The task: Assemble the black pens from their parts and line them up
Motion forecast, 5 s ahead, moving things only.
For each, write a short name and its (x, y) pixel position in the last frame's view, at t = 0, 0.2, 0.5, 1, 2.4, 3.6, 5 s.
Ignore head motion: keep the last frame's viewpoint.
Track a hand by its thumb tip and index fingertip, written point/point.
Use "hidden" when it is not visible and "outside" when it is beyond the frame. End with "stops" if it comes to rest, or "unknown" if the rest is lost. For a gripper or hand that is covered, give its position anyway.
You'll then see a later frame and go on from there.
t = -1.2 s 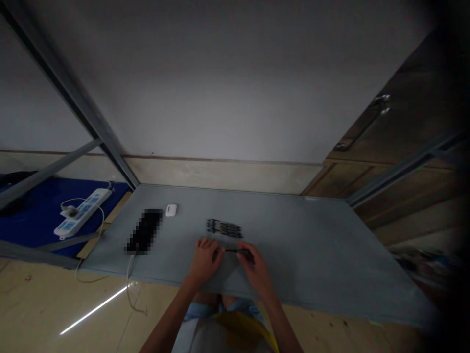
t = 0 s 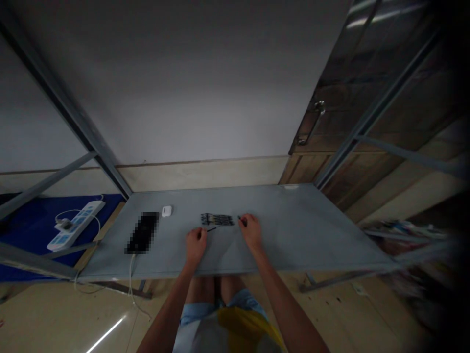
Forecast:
black pen: (206, 231) (211, 232) (210, 232) (212, 234) (215, 239) (212, 231) (212, 234)
thin pen refill: (212, 229) (216, 230) (216, 230) (218, 234) (221, 239) (222, 231) (224, 234)
left hand: (204, 229)/(205, 239) (207, 229)/(207, 239) (208, 229)/(207, 238) (209, 230)/(208, 239) (215, 232)/(210, 243) (211, 230)/(211, 234) (210, 231)/(212, 240)
right hand: (241, 219)/(241, 220) (241, 221)/(239, 220) (239, 223)/(236, 220) (242, 220)/(242, 225) (224, 234)/(229, 247) (230, 231)/(231, 241) (233, 228)/(232, 240)

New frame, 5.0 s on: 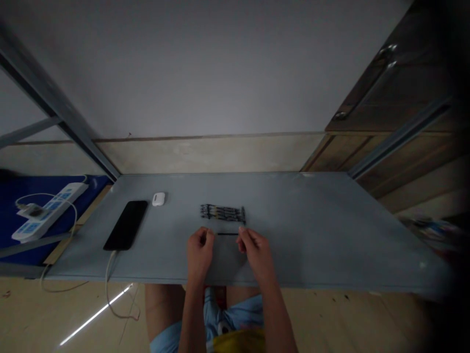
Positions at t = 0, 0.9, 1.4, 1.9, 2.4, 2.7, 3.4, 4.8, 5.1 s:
right hand: (241, 228)/(239, 243) (240, 229)/(240, 239) (239, 230)/(240, 243) (242, 227)/(245, 246) (236, 226)/(234, 233) (236, 223)/(238, 237) (238, 233)/(238, 239) (237, 232)/(236, 239) (240, 230)/(242, 249)

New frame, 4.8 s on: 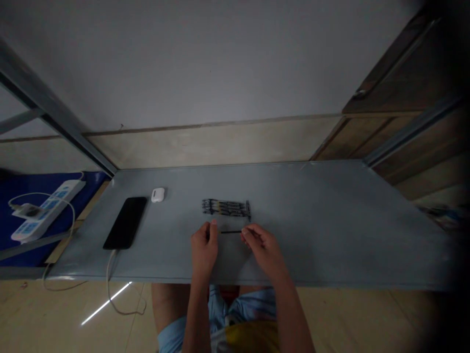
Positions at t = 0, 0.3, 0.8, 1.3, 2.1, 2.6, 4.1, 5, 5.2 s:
black pen: (218, 231) (220, 230) (219, 231) (219, 230) (223, 236) (232, 234) (213, 224) (228, 228) (227, 228)
black pen barrel half: (248, 210) (248, 210) (248, 210) (248, 210) (248, 210) (248, 210) (267, 215) (250, 225) (250, 226)
thin pen refill: (231, 232) (232, 232) (233, 232) (235, 232) (240, 234) (246, 233) (220, 221) (234, 227) (234, 227)
left hand: (215, 222)/(213, 240) (217, 223)/(217, 236) (216, 223)/(218, 241) (215, 227)/(220, 238) (218, 227)/(223, 240) (230, 233)/(231, 238) (211, 228)/(215, 226) (225, 231)/(230, 231) (224, 231)/(229, 230)
right hand: (242, 230)/(241, 237) (245, 227)/(248, 248) (245, 229)/(244, 239) (246, 231)/(247, 243) (253, 230)/(251, 237) (259, 229)/(256, 234) (269, 222)/(263, 219) (262, 222)/(255, 223) (263, 221)/(256, 222)

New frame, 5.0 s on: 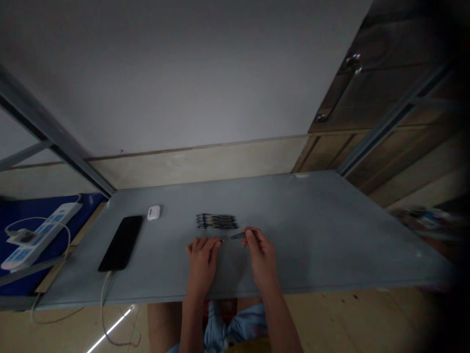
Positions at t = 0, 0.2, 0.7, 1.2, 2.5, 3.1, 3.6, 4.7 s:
black pen: (220, 240) (219, 241) (225, 240) (222, 244) (226, 248) (227, 246) (227, 248) (179, 232)
left hand: (217, 244)/(222, 243) (216, 244)/(221, 242) (223, 245)/(226, 242) (225, 246)/(225, 239) (227, 250)/(229, 249) (225, 246)/(228, 250) (228, 249)/(231, 250) (180, 240)/(182, 236)
right hand: (249, 232)/(243, 233) (249, 232)/(244, 233) (235, 236)/(231, 236) (229, 241)/(226, 240) (231, 243)/(239, 260) (230, 244)/(232, 254) (230, 242)/(233, 255) (235, 237)/(234, 246)

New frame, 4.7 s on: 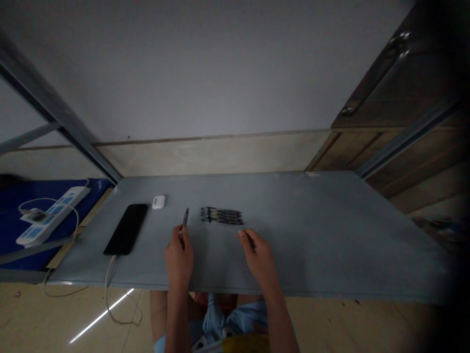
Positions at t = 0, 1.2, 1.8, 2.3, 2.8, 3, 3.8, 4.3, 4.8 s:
black pen: (184, 223) (172, 225) stops
black pen: (222, 221) (225, 223) (230, 231) (245, 241) (240, 247) (235, 246) (229, 244) (229, 237) (228, 235)
left hand: (184, 231)/(186, 227) (215, 230)/(217, 214) (220, 235)/(223, 231) (241, 247)/(244, 239) (236, 250)/(242, 258) (231, 247)/(235, 260) (225, 243)/(227, 246) (227, 239)/(231, 235) (227, 239)/(232, 234)
right hand: (241, 232)/(239, 241) (240, 233)/(237, 244) (247, 231)/(244, 236) (254, 229)/(253, 252) (244, 235)/(249, 259) (240, 235)/(239, 252) (237, 242)/(234, 240) (237, 236)/(232, 235) (237, 235)/(233, 232)

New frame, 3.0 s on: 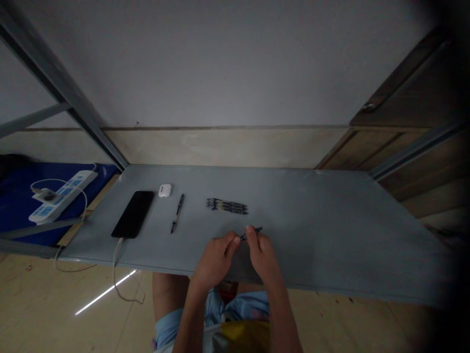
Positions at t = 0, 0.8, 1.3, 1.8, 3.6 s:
black pen: (242, 237) (235, 235) (235, 228) (235, 227) (230, 222)
left hand: (238, 238)/(241, 251) (231, 234)/(232, 237) (233, 231)/(237, 227) (233, 230)/(238, 226) (230, 225)/(231, 223)
right hand: (248, 227)/(245, 243) (243, 234)/(240, 232) (244, 228)/(239, 227) (244, 228)/(239, 224) (270, 224)/(268, 220)

